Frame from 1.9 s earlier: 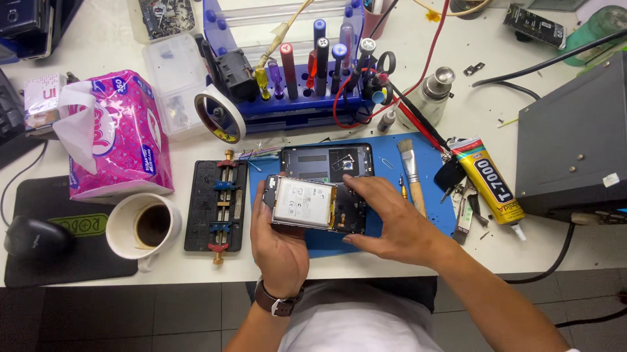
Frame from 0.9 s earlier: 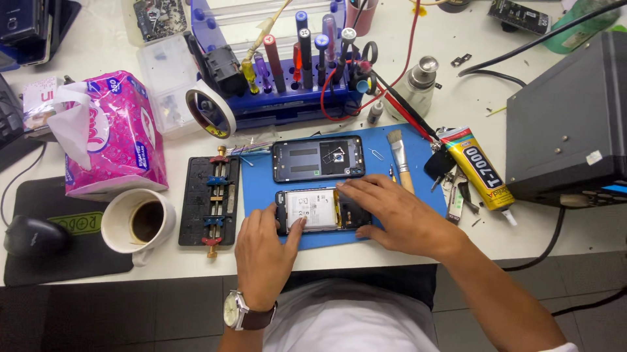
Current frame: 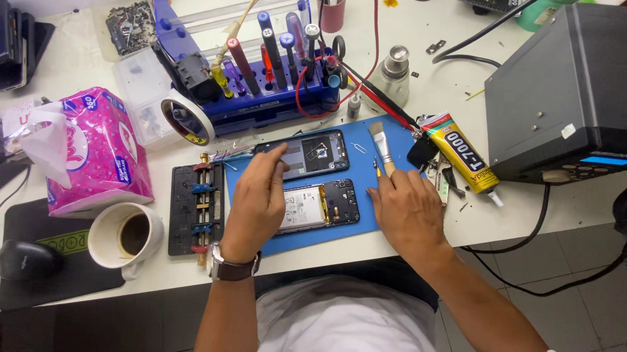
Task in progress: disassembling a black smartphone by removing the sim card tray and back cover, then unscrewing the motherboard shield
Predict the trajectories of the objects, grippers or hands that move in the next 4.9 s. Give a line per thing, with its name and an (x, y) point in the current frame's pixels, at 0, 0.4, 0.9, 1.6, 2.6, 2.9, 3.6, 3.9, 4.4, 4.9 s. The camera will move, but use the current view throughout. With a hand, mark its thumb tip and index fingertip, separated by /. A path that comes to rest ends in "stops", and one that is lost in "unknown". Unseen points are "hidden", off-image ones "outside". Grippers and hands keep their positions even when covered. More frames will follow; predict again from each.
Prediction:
gold precision screwdriver: (379, 176) (375, 172) (354, 181) (338, 180) (366, 164) (370, 170) (354, 159) (361, 156) (365, 154) (360, 157)
left hand: (280, 167)/(293, 149) (306, 165)/(320, 152) (307, 179)/(310, 175) (313, 173)/(317, 160) (344, 231)/(330, 182) (341, 230)/(327, 181) (343, 225)/(334, 182) stops
right hand: (370, 189)/(382, 183) (374, 188)/(378, 178) (349, 180)/(346, 170) (345, 181)/(334, 170) (369, 176)/(362, 165) (356, 177)/(349, 156) (354, 173)/(365, 138) (359, 171)/(370, 138) (362, 169)/(375, 134) (360, 171)/(368, 138)

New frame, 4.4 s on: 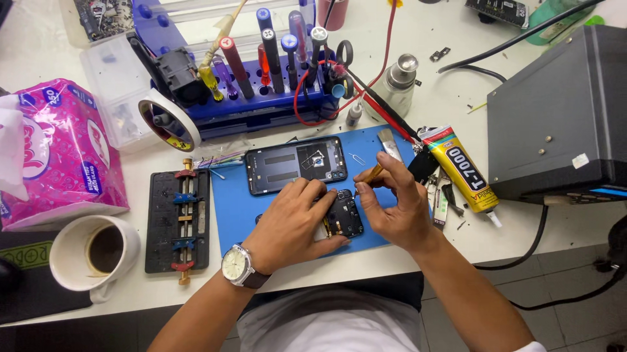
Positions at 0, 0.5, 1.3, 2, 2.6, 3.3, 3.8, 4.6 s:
gold precision screwdriver: (369, 175) (365, 177) (363, 185) (358, 186) (345, 187) (359, 184) (359, 185) (369, 186)
left hand: (344, 239)/(335, 194) (342, 241)/(333, 195) (341, 242)/(333, 195) (342, 241)/(332, 194) (342, 241)/(332, 195) (340, 235)/(332, 185) (309, 195)/(317, 184) (308, 188)/(312, 177)
right hand: (362, 185)/(379, 151) (359, 188)/(371, 155) (356, 192)/(370, 163) (352, 194)/(362, 166) (345, 197)/(339, 176) (352, 194)/(349, 169) (355, 191)/(354, 167) (358, 191)/(346, 196)

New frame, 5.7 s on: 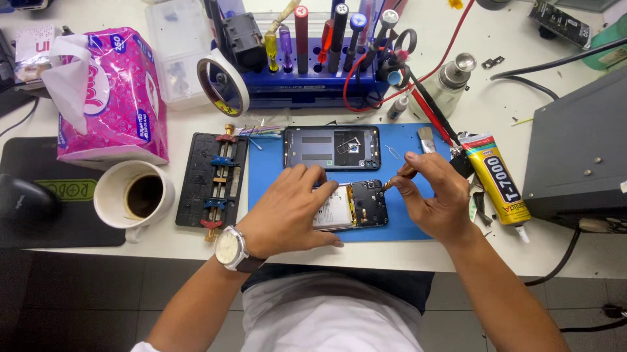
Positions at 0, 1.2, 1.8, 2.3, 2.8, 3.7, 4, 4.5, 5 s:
opened black smartphone body with exposed battery: (334, 206) (356, 201) stops
gold precision screwdriver: (403, 174) (423, 173) (425, 174) (432, 171) (433, 176) (416, 163) (411, 166) (407, 163) (396, 163)
left hand: (341, 239)/(333, 190) (374, 222)/(371, 182) (374, 221)/(376, 181) (372, 212)/(374, 177) (370, 205)/(373, 178) (370, 184)/(361, 186) (376, 186)/(367, 186) (362, 189)/(358, 186) (360, 196)/(352, 189)
right hand: (394, 179)/(402, 156) (413, 181)/(429, 154) (417, 180)/(432, 154) (417, 180)/(440, 149) (421, 181)/(442, 153) (413, 163)/(445, 130) (402, 167)/(432, 137) (402, 163)/(425, 137) (388, 163)/(405, 141)

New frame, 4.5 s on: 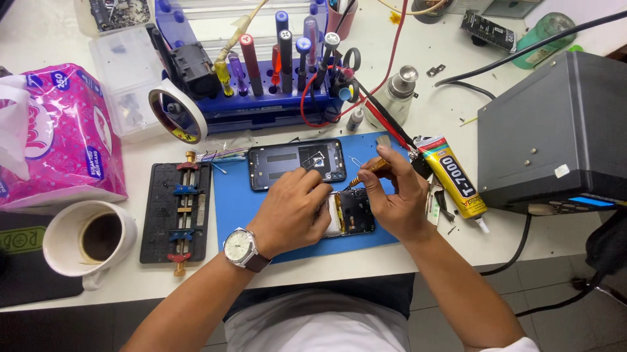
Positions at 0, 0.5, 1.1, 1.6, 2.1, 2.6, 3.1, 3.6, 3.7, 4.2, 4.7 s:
gold precision screwdriver: (366, 172) (356, 173) (341, 172) (347, 174) (349, 175) (347, 173) (348, 177) (348, 172) (349, 174) (353, 170) (361, 169)
right hand: (362, 173)/(380, 146) (349, 175)/(362, 152) (339, 179)/(336, 157) (347, 177)/(341, 156) (347, 179)/(346, 154) (345, 179)/(344, 156) (349, 180)/(348, 154) (348, 179)/(351, 149) (348, 178)/(351, 150) (350, 179)/(353, 150) (357, 174)/(365, 145)

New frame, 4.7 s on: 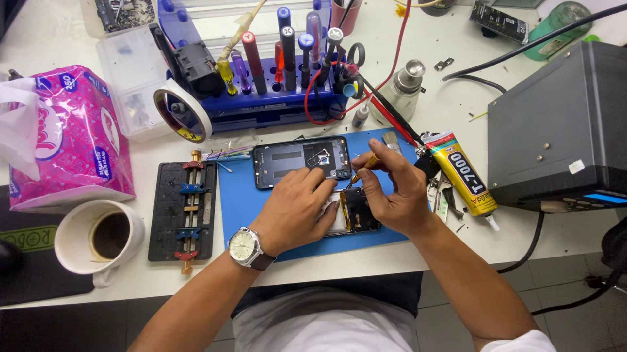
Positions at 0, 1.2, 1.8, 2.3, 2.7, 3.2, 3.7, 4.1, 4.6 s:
gold precision screwdriver: (366, 166) (387, 160) (414, 189) (404, 201) (400, 207) (398, 217) (398, 217) (405, 215) (410, 214)
left hand: (335, 205)/(329, 195) (349, 213)/(342, 194) (347, 234)/(351, 200) stops
right hand: (363, 172)/(371, 142) (385, 162)/(398, 133) (409, 186)/(424, 165) (396, 199)/(402, 182) (388, 206)/(394, 190) (388, 222)/(394, 208) (394, 220)/(399, 205) (400, 216)/(399, 198) (409, 215)/(403, 198)

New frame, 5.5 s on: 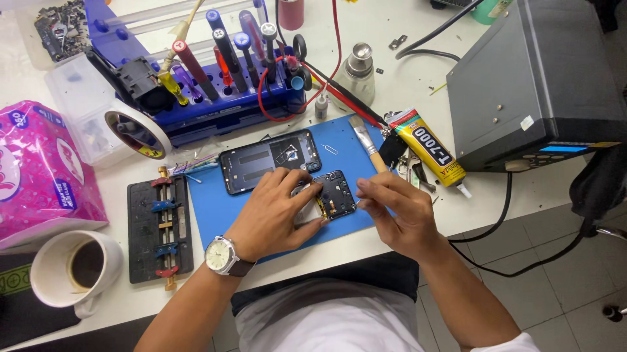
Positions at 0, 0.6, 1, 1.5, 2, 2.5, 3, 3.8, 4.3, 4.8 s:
gold precision screwdriver: (364, 198) (368, 198) (366, 200) (362, 197) (366, 191) (367, 193) (364, 195) (364, 195) (370, 192) (378, 185)
right hand: (359, 205)/(353, 185) (375, 196)/(360, 186) (371, 198)/(356, 186) (359, 194)/(351, 177) (356, 199)/(352, 174) (363, 196)/(360, 173) (364, 196)/(362, 172) (365, 196)/(363, 176) (365, 199)/(366, 173) (370, 192)/(383, 158)

